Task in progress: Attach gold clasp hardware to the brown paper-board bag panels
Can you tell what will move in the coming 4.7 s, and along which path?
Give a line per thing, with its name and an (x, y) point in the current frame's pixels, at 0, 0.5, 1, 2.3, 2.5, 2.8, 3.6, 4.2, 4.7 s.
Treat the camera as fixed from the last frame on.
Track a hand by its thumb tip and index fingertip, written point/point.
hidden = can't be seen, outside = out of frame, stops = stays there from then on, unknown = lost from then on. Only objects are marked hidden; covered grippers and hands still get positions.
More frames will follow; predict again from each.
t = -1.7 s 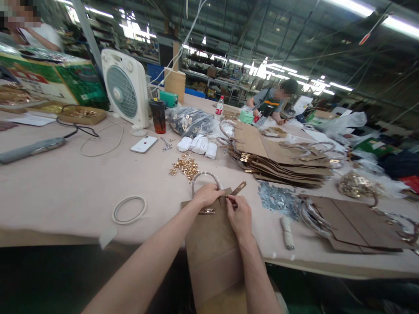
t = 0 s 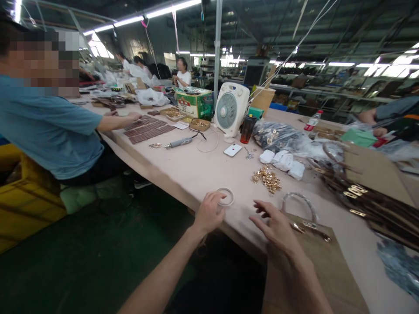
gold clasp: hidden hidden hidden hidden (268, 178) (266, 190) (257, 200) (262, 200) (261, 202)
left hand: (223, 209)/(227, 198) (226, 208)/(233, 205) (233, 205)/(237, 206) (281, 191)/(275, 184) (275, 189)/(275, 185) (269, 189)/(269, 185) (258, 203)/(255, 196) stops
right hand: (254, 217)/(254, 203) (235, 209)/(233, 209) (239, 208)/(237, 207) (300, 202)/(299, 204) (302, 202)/(299, 204) (294, 199)/(293, 201) (265, 200)/(262, 196) stops

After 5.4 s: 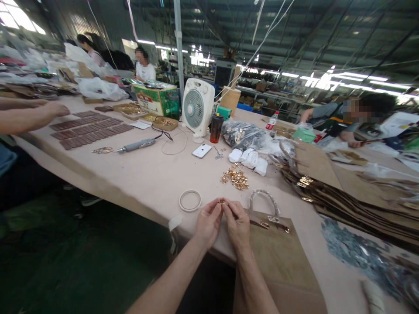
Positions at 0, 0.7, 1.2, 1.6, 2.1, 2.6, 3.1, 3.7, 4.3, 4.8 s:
brown bag panel with handle: (280, 269) (280, 269) (280, 269) (280, 269) (280, 269) (280, 269) (280, 269) (280, 269) (280, 269) (278, 297)
gold clasp: (221, 202) (232, 208) (227, 205) (224, 206) (223, 206) (224, 206) (224, 209) (229, 207) (248, 220) (277, 233)
left hand: (220, 205)/(218, 200) (234, 215)/(232, 200) (229, 209)/(227, 202) (226, 208)/(224, 201) (224, 207)/(223, 201) (223, 207)/(223, 201) (224, 211)/(226, 204) (227, 211)/(225, 202) (243, 223)/(235, 200) (256, 222)/(254, 219)
right hand: (225, 207)/(221, 200) (231, 204)/(231, 205) (229, 203)/(226, 207) (229, 207)/(228, 205) (228, 208)/(227, 210) (229, 208)/(226, 207) (230, 208)/(225, 208) (238, 204)/(226, 202) (254, 225)/(250, 213) (280, 239)/(277, 235)

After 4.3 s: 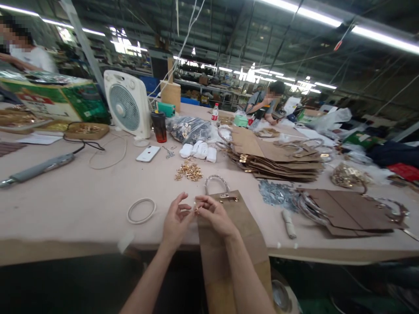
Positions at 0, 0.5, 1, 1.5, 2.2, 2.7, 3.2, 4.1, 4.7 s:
brown bag panel with handle: (230, 249) (227, 256) (222, 249) (221, 247) stops
gold clasp: (196, 208) (224, 207) (222, 196) (220, 199) (216, 200) stops
left hand: (194, 211)/(184, 194) (208, 206)/(207, 204) (199, 199)/(210, 200) (198, 199)/(210, 198) (198, 198)/(211, 198) (198, 198)/(210, 198) stops
right hand: (200, 210)/(198, 200) (226, 211)/(225, 209) (223, 194)/(220, 191) (222, 198)/(219, 195) (220, 199)/(216, 197) (219, 202)/(214, 197) (218, 203)/(214, 198) (222, 203)/(213, 199) (222, 210)/(215, 199)

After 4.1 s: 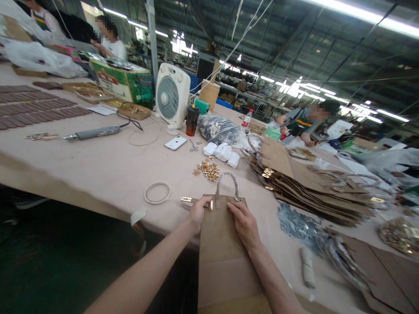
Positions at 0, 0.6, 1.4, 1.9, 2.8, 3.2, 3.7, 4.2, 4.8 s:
brown bag panel with handle: (225, 256) (223, 258) (257, 255) (261, 293) (230, 261) (237, 255) (243, 259) (233, 259) (230, 259)
left hand: (213, 199)/(220, 201) (212, 196)/(222, 201) (219, 216)/(241, 202) (223, 222)/(233, 215) (221, 220)/(222, 202) (234, 221)/(238, 208) (236, 219)/(238, 206) (239, 225)/(236, 204) (245, 224)/(237, 196)
right hand: (235, 212)/(227, 204) (233, 220)/(229, 205) (243, 245)/(250, 213) (326, 260)/(324, 225) (257, 231)/(255, 223) (259, 230)/(265, 218) (295, 231)/(294, 223) (291, 221)/(291, 221) unknown

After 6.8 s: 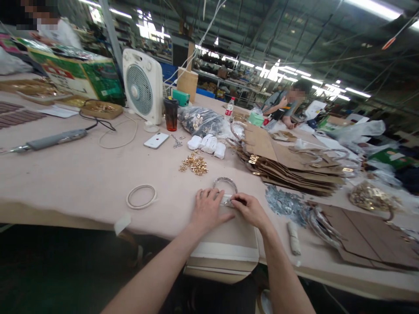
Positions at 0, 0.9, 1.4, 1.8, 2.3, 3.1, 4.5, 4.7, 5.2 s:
small gray metal backing plate: hidden hidden hidden hidden hidden (280, 202) (249, 203) (248, 203) (252, 205)
left hand: (232, 215)/(225, 192) (233, 212)/(224, 191) (231, 211)/(224, 191) (232, 211)/(224, 191) (232, 209)/(227, 191) (233, 208)/(227, 191) (252, 211)/(246, 203) (254, 211)/(246, 204) (252, 210)/(251, 205)
right hand: (232, 201)/(229, 202) (229, 204)/(226, 206) (229, 202)/(225, 203) (228, 202)/(226, 202) (233, 204)/(230, 201) (278, 201)/(278, 200) (252, 201)/(250, 200) (251, 201)/(249, 201) (256, 202)/(254, 201)

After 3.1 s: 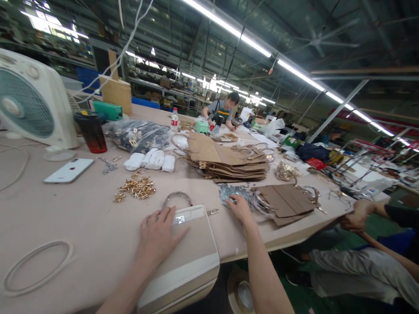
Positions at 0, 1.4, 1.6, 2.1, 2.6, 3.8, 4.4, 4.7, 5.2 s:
small gray metal backing plate: (229, 200) (201, 212) (200, 213) (203, 213) stops
left hand: (184, 225)/(176, 208) (204, 220)/(197, 213) (205, 219)/(198, 215) (203, 219)/(202, 214) (203, 220)/(203, 216) (202, 221)/(200, 212) (202, 222)/(200, 211) (202, 221)/(200, 212) (203, 219)/(204, 215)
right hand: (227, 200)/(227, 198) (203, 210)/(201, 209) (202, 210)/(201, 210) (206, 209)/(205, 208) (205, 210)/(204, 210) (201, 214)/(201, 213) stops

